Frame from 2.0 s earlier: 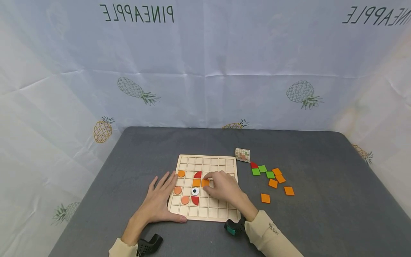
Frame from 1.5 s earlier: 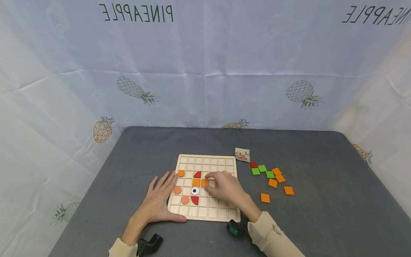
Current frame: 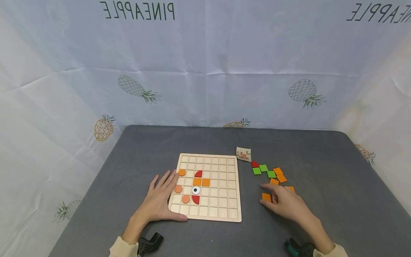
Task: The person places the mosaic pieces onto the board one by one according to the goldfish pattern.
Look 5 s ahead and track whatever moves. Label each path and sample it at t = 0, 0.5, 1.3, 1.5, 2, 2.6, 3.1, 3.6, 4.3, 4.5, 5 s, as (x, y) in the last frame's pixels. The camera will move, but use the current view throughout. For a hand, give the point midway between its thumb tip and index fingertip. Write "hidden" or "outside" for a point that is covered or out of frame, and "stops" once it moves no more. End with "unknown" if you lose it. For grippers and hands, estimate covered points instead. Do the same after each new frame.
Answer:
orange square tile: (266, 198) (265, 196) (253, 192) (249, 192) (238, 189) (227, 188) (220, 186) (210, 189) (205, 191) stops
right hand: (261, 198) (264, 203) (252, 197) (247, 196) (236, 194) (225, 192) (218, 191) (208, 192) (203, 194) (202, 194) (206, 192)

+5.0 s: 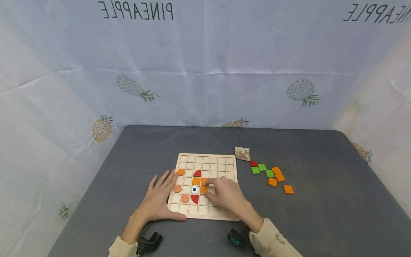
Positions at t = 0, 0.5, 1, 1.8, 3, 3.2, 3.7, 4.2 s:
orange square tile: (272, 182) (272, 182) (272, 182) (273, 183) (259, 183) (252, 181) (238, 186) (221, 191)
right hand: (205, 192) (227, 187) (252, 185) (273, 187) (259, 185) (252, 185) (237, 191) (220, 196)

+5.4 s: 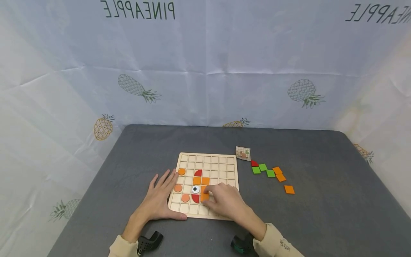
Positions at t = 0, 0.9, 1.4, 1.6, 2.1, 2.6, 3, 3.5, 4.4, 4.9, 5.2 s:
right hand: (202, 201) (202, 202) (202, 201) (202, 202) (204, 202) (224, 194) (249, 190) (281, 191) (289, 195) stops

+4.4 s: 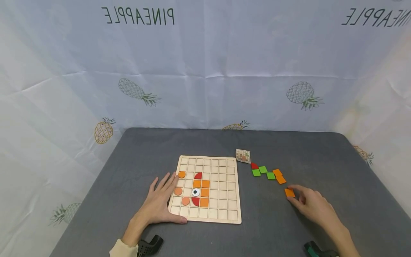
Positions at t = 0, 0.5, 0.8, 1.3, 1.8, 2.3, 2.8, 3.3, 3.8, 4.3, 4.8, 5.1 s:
orange square tile: (290, 193) (289, 192) (288, 193) (278, 184) (258, 176) (229, 174) (216, 181) stops
right hand: (289, 197) (289, 197) (288, 197) (278, 188) (257, 179) (228, 178) (213, 185) (212, 187) (212, 187) (212, 186) (214, 184) (227, 180)

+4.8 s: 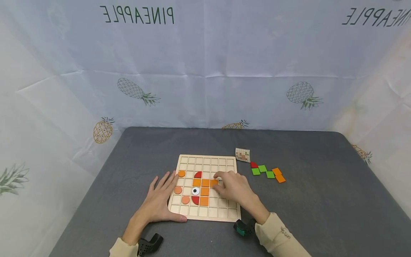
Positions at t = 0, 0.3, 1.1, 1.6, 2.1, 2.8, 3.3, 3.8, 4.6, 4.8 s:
orange square tile: (281, 178) (281, 178) (281, 178) (281, 178) (280, 179) (280, 177) (279, 176) (276, 176) (271, 177) (268, 176)
right hand: (213, 184) (227, 180) (277, 176) (284, 180) (282, 183) (282, 181) (281, 180) (278, 180) (273, 180) (270, 180)

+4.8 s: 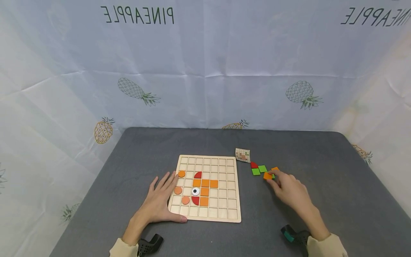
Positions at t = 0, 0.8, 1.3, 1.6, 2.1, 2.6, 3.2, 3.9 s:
orange square tile: (268, 176) (250, 174) (236, 175) (229, 176) (222, 179) (215, 189) (214, 192) (214, 192)
right hand: (270, 180) (251, 177) (237, 179) (230, 180) (222, 183) (214, 192) (213, 196) (213, 195)

